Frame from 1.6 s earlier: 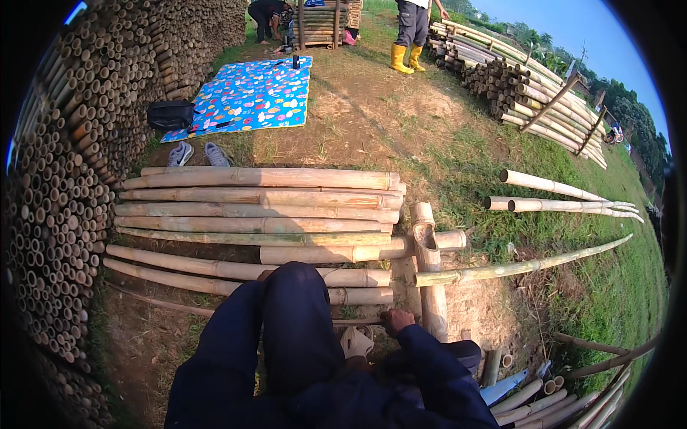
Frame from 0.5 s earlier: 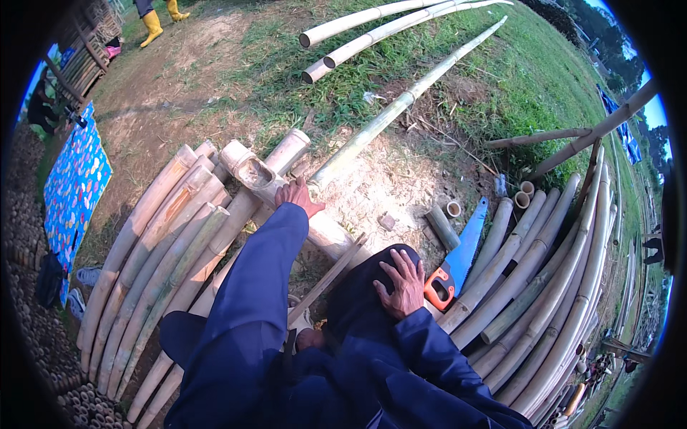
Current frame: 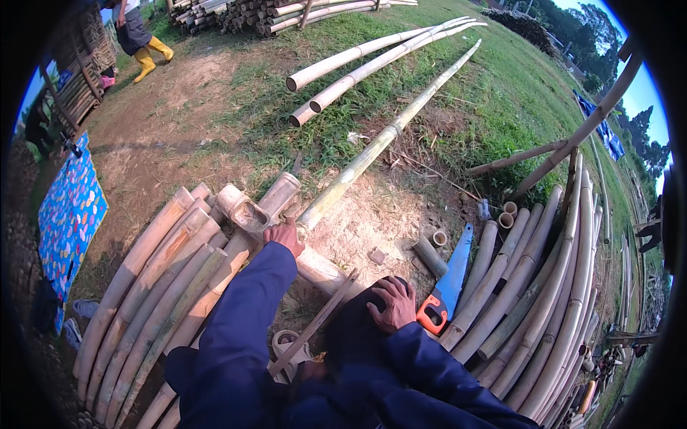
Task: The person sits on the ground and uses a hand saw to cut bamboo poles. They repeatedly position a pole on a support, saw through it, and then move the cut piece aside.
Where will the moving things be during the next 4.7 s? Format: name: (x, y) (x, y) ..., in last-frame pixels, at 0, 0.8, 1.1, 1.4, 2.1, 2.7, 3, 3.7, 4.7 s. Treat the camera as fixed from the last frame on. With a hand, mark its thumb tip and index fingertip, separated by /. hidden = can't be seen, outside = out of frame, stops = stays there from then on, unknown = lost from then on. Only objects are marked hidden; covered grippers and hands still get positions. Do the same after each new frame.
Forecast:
long green bamboo pole: (389, 133) (240, 296) (246, 301) (267, 286) (268, 282) (307, 234) (218, 281) (217, 323) (301, 236)
left hand: (302, 246)/(288, 226) (169, 390)/(159, 383) (181, 393)/(173, 387) (185, 405)/(167, 390) (245, 323)/(235, 308) (287, 283)/(276, 270) (220, 303)/(209, 286) (165, 404)/(159, 395) (165, 387)/(162, 388)
right hand: (370, 306)/(375, 289) (382, 299)/(385, 280) (372, 296)/(372, 279) (370, 297)/(370, 281) (375, 289)/(392, 267) (376, 284)/(389, 268) (377, 280)/(390, 261) (380, 269)/(392, 246) (499, 82)/(516, 58)

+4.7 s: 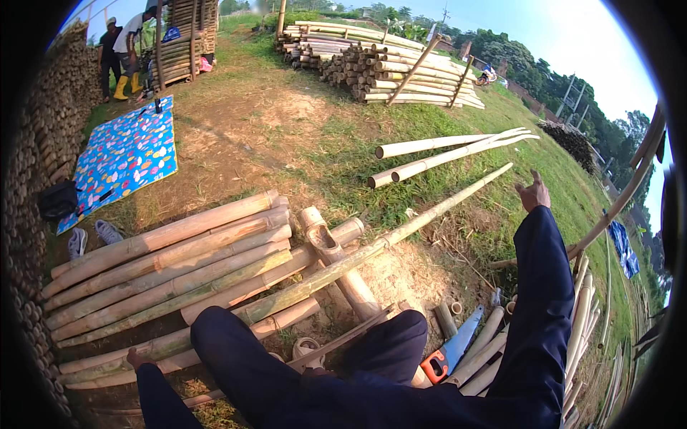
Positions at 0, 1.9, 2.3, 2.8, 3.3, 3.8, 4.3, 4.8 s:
long green bamboo pole: (338, 269) (302, 286) (302, 286) (318, 272) (299, 286) (270, 287) (269, 290) (249, 302)
thin bamboo measuring strip: (301, 363) (301, 363) (301, 363) (301, 363) (301, 363) (301, 363) (207, 397) (190, 375)
left hand: (137, 348)/(132, 348) (239, 326)/(223, 305) (227, 310)/(210, 296) (297, 301)/(280, 276) (289, 303)/(284, 294) (255, 307)/(251, 294) (258, 308)/(244, 278) (156, 368)/(155, 383)
right hand: (517, 188)/(532, 173) (419, 288)/(420, 261) (364, 352)/(372, 332) (386, 364)/(390, 342) (387, 356)/(392, 338) (380, 349)/(387, 329) (329, 348)/(321, 332) (313, 315)/(310, 313)

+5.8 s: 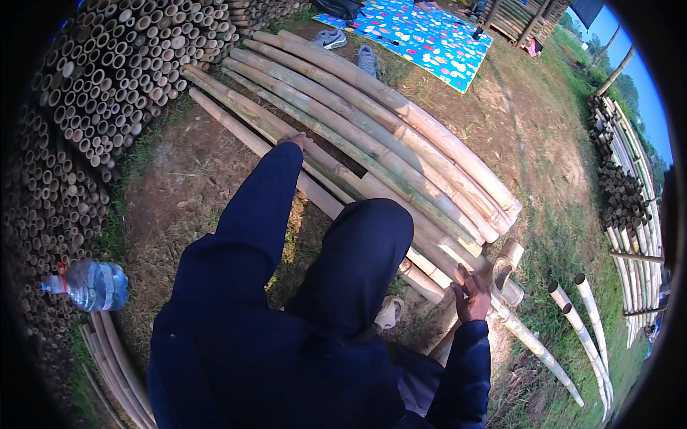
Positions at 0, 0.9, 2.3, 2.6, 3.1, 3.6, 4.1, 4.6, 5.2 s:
thin bamboo measuring strip: (335, 168) (338, 174) (442, 259) (441, 260) (447, 264) (406, 224) (414, 227) (429, 238) (397, 219)
left hand: (301, 132)/(298, 135) (313, 143)/(311, 146) (422, 262)/(431, 246) (423, 267)/(435, 248) (425, 266)/(435, 249) (427, 265)/(432, 252) (427, 259)/(434, 245) (422, 251)/(432, 237) (427, 264)/(437, 249)
right hand: (453, 287)/(463, 265) (461, 291)/(470, 273) (451, 289)/(469, 274) (441, 405)/(449, 405) (360, 404)/(374, 410) (355, 414)/(369, 426) (353, 408)/(372, 420) (376, 414)/(392, 422) (381, 416)/(387, 418)

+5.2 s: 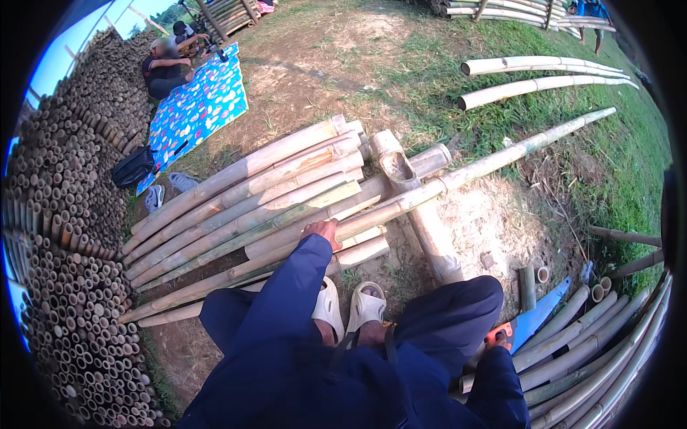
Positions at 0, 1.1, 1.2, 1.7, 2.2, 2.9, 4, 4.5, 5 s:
long green bamboo pole: (413, 198) (413, 198) (413, 198) (410, 194) (403, 197) (410, 196) (400, 202) (408, 204) (410, 202)
thin bamboo measuring strip: (279, 254) (256, 262) (253, 261) (265, 259) (248, 264) (257, 271) (281, 244) stops
hand saw with orange handle: (526, 324) (553, 248) (537, 251) (427, 256) (422, 272) (402, 215) (399, 226) (419, 242) (436, 262)
left hand: (339, 244)/(333, 225) (337, 250)/(330, 233) (331, 252)/(324, 235) (317, 254)/(313, 232) (314, 255)/(308, 229) (320, 254)/(316, 234) (353, 237)/(354, 214) (361, 241)/(355, 215) (361, 239)/(356, 213)
right hand: (492, 340)/(500, 335) (552, 289)/(556, 281) (536, 287)/(539, 278) (440, 298)/(443, 285) (425, 313)/(430, 300) (416, 264)/(418, 258) (411, 270)/(415, 265) (429, 288)/(432, 284) (442, 301)/(443, 296)

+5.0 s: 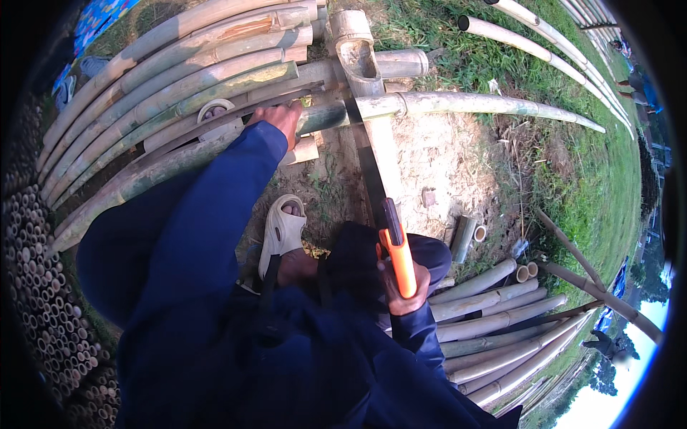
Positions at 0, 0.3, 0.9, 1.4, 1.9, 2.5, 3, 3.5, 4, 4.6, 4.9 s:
long green bamboo pole: (367, 107) (369, 106) (362, 102) (363, 103) (368, 103) (362, 90) (361, 97) (360, 104) (366, 105) (366, 102) (359, 100)
hand saw with orange handle: (384, 206) (364, 131) (380, 217) (388, 225) (380, 198) (374, 174) (371, 169) (387, 221) (391, 225) (364, 139) (389, 220)
left hand: (290, 137)/(292, 102) (288, 131)/(292, 101) (284, 131)/(288, 103) (289, 132)/(290, 103) (289, 130)/(291, 106) (287, 123)/(290, 93) (286, 134)/(289, 100) (287, 137)/(291, 102) (284, 134)/(290, 104) (288, 135)/(290, 105) (291, 134)/(291, 104)
right hand: (378, 253)/(380, 245) (366, 204)/(367, 199) (373, 259)/(377, 247) (380, 273)/(385, 254) (375, 256)/(376, 246) (374, 246)/(377, 242) (370, 237)/(372, 222) (383, 269)/(385, 256) (385, 266)/(388, 250) (368, 215)/(369, 208) (388, 274)/(390, 261)

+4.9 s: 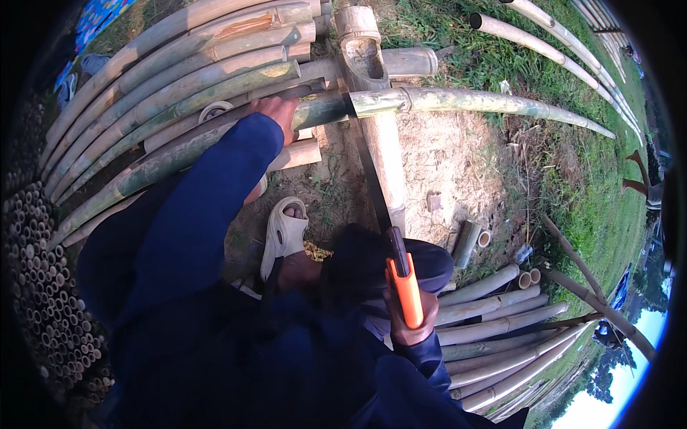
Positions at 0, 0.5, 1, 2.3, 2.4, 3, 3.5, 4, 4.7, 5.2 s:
hand saw with orange handle: (391, 231) (382, 197) (379, 157) (378, 172) (383, 183) (404, 249) (396, 210) (385, 170) (401, 246) (395, 230)
right hand: (385, 285)/(389, 272) (377, 267)/(380, 259) (377, 228)/(381, 233) (379, 254)/(384, 250) (380, 258)/(384, 253) (403, 306)/(405, 292) (394, 273)/(397, 259) (381, 236)/(384, 229) (400, 312)/(404, 289) (391, 292)/(394, 272)

